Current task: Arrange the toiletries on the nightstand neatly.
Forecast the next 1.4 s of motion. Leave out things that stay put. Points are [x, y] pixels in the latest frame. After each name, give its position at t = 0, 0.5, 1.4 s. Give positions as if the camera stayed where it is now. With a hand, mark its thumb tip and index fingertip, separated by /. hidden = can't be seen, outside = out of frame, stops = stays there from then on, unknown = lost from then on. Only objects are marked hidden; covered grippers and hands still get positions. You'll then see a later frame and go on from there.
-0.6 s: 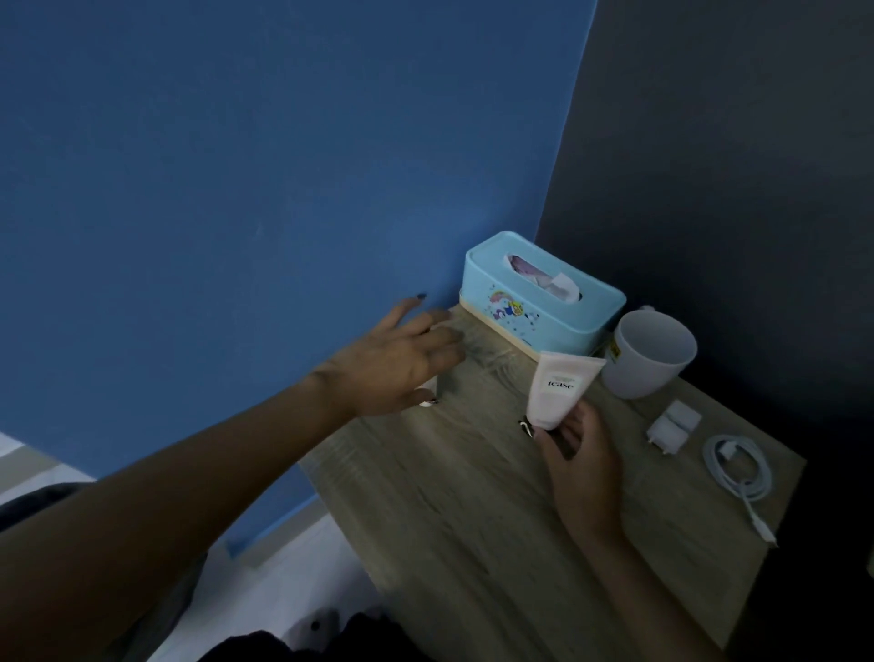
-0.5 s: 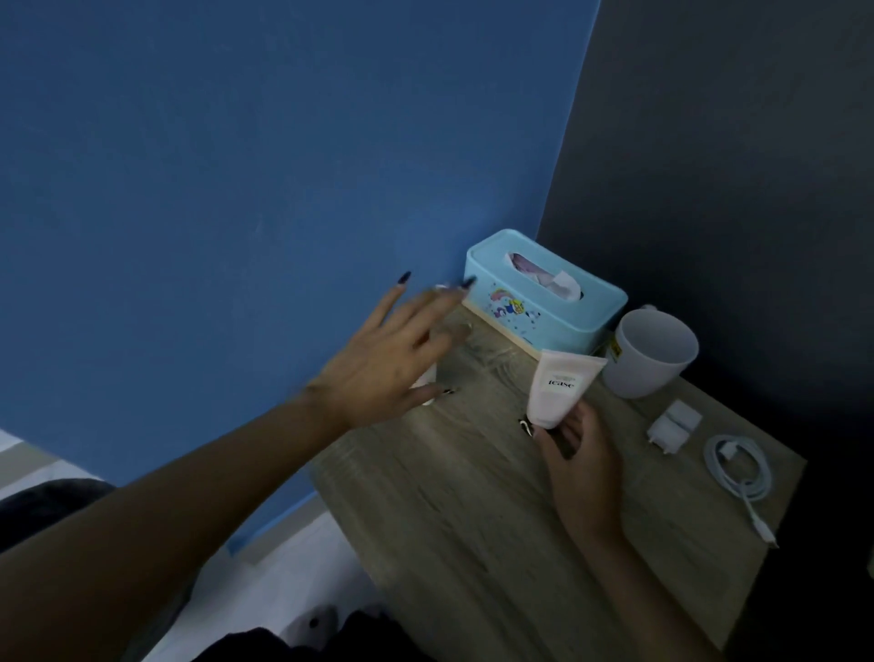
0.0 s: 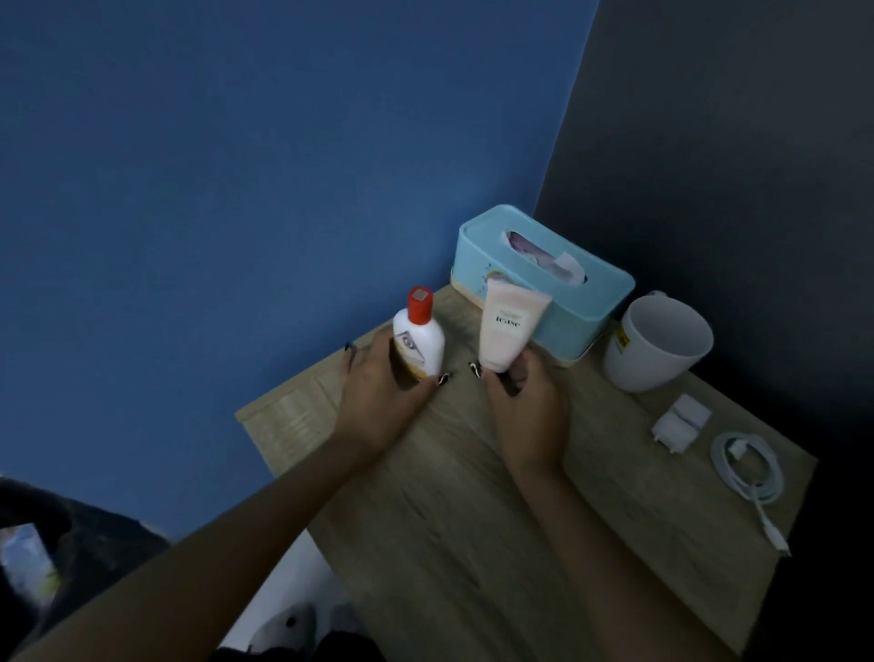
white lotion bottle with red cap: [418, 341] [440, 291] [439, 293]
pale pink lotion tube: [508, 328] [505, 300] [508, 310]
left hand: [438, 373]/[407, 334] [455, 326]/[428, 289] [455, 329]/[405, 281]
right hand: [484, 369]/[502, 361] [485, 347]/[510, 331] [481, 349]/[506, 343]

